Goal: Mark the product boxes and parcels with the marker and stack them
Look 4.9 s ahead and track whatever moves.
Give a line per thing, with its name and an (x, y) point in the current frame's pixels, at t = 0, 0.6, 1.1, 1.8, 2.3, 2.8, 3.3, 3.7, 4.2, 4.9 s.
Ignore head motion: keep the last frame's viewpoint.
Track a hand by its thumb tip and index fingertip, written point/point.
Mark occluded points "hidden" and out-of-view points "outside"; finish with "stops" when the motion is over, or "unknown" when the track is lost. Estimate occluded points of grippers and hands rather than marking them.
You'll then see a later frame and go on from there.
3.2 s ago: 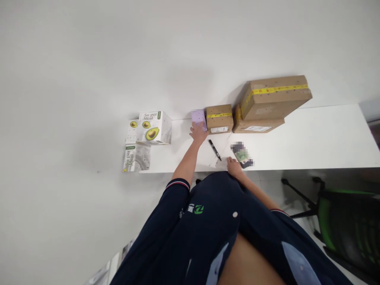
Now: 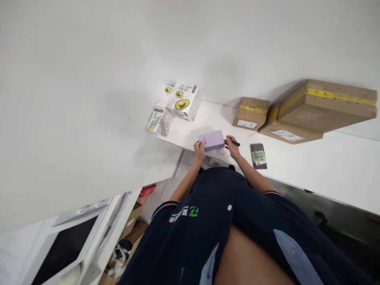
black marker: (233, 142) (232, 143) (229, 145) (233, 147) (227, 155) (228, 156) (225, 153) (229, 150) (225, 151) (225, 150)
right hand: (227, 137)/(227, 137) (226, 139)/(226, 139) (223, 140)/(224, 142) (228, 140)/(229, 140) (222, 148)/(226, 145) (227, 148)/(229, 146) (219, 144)/(220, 142) (220, 143)/(223, 145) (217, 146)/(218, 146) (217, 145)/(219, 146)

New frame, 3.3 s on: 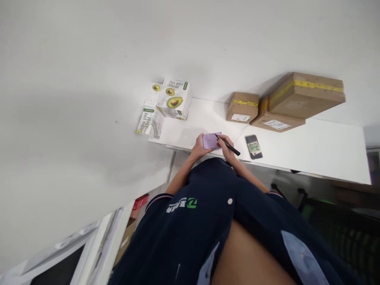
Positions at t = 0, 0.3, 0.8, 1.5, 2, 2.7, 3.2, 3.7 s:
black marker: (229, 146) (231, 142) (228, 144) (227, 144) (232, 139) (231, 136) (223, 134) (223, 134)
smartphone: (254, 146) (254, 146) (254, 146) (254, 146) (254, 146) (254, 146) (253, 145) (241, 143)
right hand: (219, 139)/(219, 137) (220, 138)/(222, 140) (217, 141)/(218, 142) (216, 140)/(218, 142) (222, 136)/(223, 139) (232, 142)/(234, 144) (248, 150)/(257, 146) (246, 140)/(238, 144)

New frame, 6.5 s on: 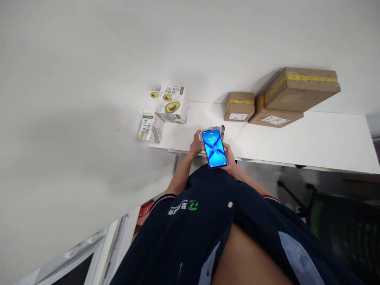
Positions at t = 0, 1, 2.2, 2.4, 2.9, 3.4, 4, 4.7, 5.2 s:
small purple box: (202, 136) (209, 137) (164, 129) stops
smartphone: (214, 148) (245, 143) (241, 142) (241, 142) (243, 144) stops
small cardboard parcel with yellow tape: (239, 107) (239, 107) (239, 107) (239, 107) (238, 107) (207, 113) (200, 125) (204, 142) (203, 143)
left hand: (208, 143)/(200, 130) (207, 147)/(199, 134) (170, 137)/(165, 129) (169, 135)/(163, 127) (169, 136)/(163, 127) (169, 137)/(164, 128) (192, 133)/(188, 129) (193, 155)/(193, 148) unknown
right hand: (219, 142)/(206, 144) (241, 145)/(248, 142) (238, 149)/(245, 142) (238, 146)/(246, 142) (239, 111)/(247, 105) (207, 117)/(214, 109) (203, 133)/(206, 123) (220, 139)/(217, 144) (215, 143)/(214, 139)

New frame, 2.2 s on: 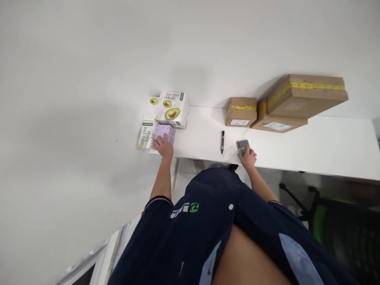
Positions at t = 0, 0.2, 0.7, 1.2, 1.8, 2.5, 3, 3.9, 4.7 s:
small cardboard parcel with yellow tape: (241, 112) (241, 112) (240, 112) (209, 118) (201, 130) (205, 148) (205, 148) (205, 144) (206, 145)
left hand: (171, 143)/(165, 134) (170, 141)/(163, 132) (170, 141)/(164, 133) (170, 142)/(164, 133) (193, 139)/(189, 134) (195, 161)/(194, 154) unknown
right hand: (239, 153)/(247, 147) (240, 151)/(248, 146) (241, 116)/(249, 109) (208, 123)/(215, 113) (204, 139)/(208, 128) (221, 145)/(218, 150) (217, 149)/(215, 145) (220, 146)/(219, 151) (218, 149)/(218, 143)

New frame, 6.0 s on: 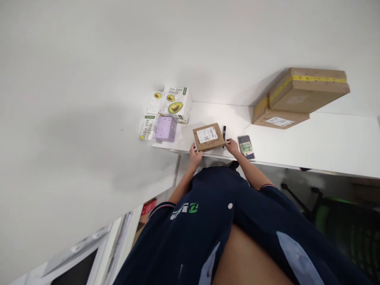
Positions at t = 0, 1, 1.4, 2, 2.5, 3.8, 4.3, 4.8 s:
black marker: (224, 135) (222, 131) (210, 138) (207, 138) (206, 137) (227, 138) stops
smartphone: (246, 147) (246, 147) (246, 147) (246, 147) (246, 147) (246, 147) (245, 146) (244, 137)
right hand: (225, 143)/(226, 141) (213, 129)/(211, 129) (203, 136)/(204, 137) (203, 137)/(204, 139) (202, 137)/(204, 139) (228, 144)/(231, 146) (241, 154)/(253, 148) (247, 135)/(243, 140)

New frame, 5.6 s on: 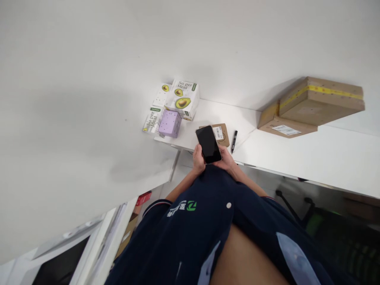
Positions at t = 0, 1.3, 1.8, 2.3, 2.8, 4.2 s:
smartphone: (208, 144) (208, 147) (208, 146) (209, 146) (209, 149) (263, 154)
left hand: (200, 143)/(204, 145) (201, 143)/(207, 143) (202, 143)/(207, 145) (203, 143)/(207, 146) (202, 144)/(206, 147) (214, 152)/(218, 129)
right hand: (216, 145)/(211, 148) (216, 145)/(210, 142) (217, 146)/(211, 140) (217, 146)/(211, 142) (216, 148)/(212, 147) (257, 157)/(265, 155)

